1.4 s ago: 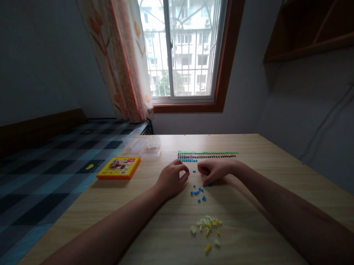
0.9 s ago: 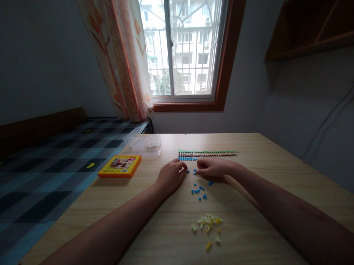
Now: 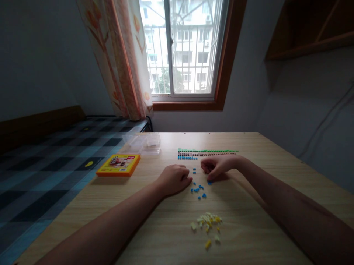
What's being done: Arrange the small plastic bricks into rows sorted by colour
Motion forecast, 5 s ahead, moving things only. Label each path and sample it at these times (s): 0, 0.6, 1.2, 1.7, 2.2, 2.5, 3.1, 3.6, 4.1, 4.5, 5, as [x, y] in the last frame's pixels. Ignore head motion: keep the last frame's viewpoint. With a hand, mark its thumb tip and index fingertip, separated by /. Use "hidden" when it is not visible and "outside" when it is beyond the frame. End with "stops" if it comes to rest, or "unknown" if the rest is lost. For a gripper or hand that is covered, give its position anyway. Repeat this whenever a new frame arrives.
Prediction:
small blue brick: [204, 195] [204, 195] [198, 176] stops
small blue brick: [209, 183] [209, 183] [209, 183] [209, 183] [210, 183] [209, 184] [198, 177] stops
right hand: [210, 183]/[208, 173] [206, 196]/[203, 178] [199, 177]/[204, 172] [210, 178]/[211, 171] [212, 185]/[210, 173] [210, 186]/[206, 174] [207, 177]/[207, 172] [214, 184]/[211, 174] [211, 184]/[207, 179] [210, 184]/[209, 181] [207, 180]/[208, 179]

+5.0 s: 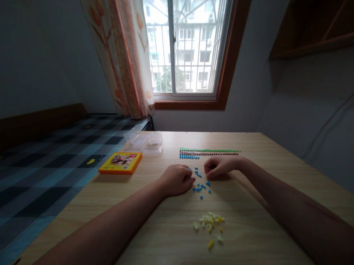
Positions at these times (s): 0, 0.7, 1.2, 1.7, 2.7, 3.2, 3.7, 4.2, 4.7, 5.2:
small blue brick: [200, 176] [200, 176] [200, 176] [200, 174] [200, 169] [200, 162] [198, 159] stops
left hand: [193, 180]/[185, 184] [190, 185]/[182, 183] [186, 167]/[177, 171] [185, 170]/[187, 169] stops
right hand: [209, 179]/[210, 178] [210, 178]/[211, 177] [201, 174]/[204, 174] [202, 177]/[204, 174] [201, 172]/[200, 173] [205, 163]/[201, 165] [207, 164]/[201, 165] [206, 160]/[200, 160] stops

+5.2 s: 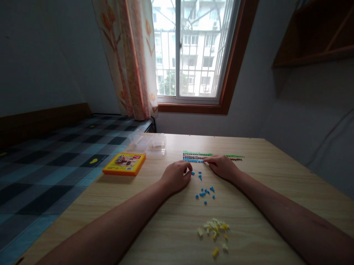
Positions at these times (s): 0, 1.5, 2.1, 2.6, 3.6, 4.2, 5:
small blue brick: [200, 176] [200, 176] [200, 176] [200, 176] [200, 176] [201, 176] [209, 165]
small blue brick: [200, 173] [207, 168] [206, 162] [205, 162] [204, 163] hidden hidden
right hand: [209, 163]/[203, 162] [211, 170]/[207, 171] [208, 163]/[204, 162] [207, 163]/[204, 163] [207, 165]/[203, 165] [202, 175]/[199, 177] [213, 161]/[208, 160]

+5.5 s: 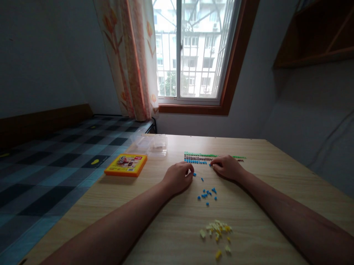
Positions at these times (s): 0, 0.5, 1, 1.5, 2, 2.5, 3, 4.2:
small blue brick: hidden hidden hidden hidden hidden [194, 175] [199, 174] [210, 164]
right hand: [215, 165]/[211, 166] [213, 165]/[209, 165] [212, 165]/[207, 164] [213, 164]/[208, 163] [210, 170]/[202, 170] [206, 176]/[195, 176] [207, 174]/[197, 174] [213, 164]/[210, 164]

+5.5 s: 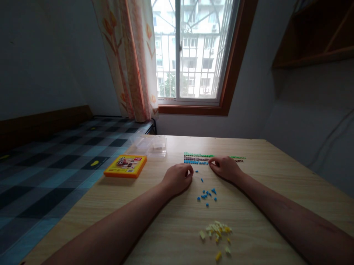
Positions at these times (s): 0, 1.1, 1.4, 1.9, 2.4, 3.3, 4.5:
small blue brick: [197, 172] [197, 172] [197, 172] [197, 172] [197, 172] [206, 170] [211, 167]
right hand: [211, 164]/[209, 164] [210, 164]/[207, 163] [211, 164]/[207, 163] [214, 162]/[210, 162] [213, 163]/[209, 162] [211, 172]/[207, 174] [214, 165]/[211, 167]

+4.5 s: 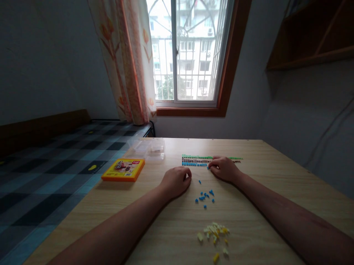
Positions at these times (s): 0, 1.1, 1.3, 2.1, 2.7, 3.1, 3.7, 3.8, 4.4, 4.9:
small blue brick: [200, 182] [200, 182] [200, 182] [200, 182] [200, 182] [200, 182] [200, 181] [202, 179] [212, 168] [211, 167]
right hand: [212, 167]/[209, 169] [212, 165]/[208, 166] [212, 164]/[208, 166] [211, 169]/[206, 171] [211, 169]/[206, 171] [211, 169]/[205, 171] [200, 181]/[209, 180] [203, 180]/[211, 180] [210, 164]/[213, 168] [212, 166]/[211, 167]

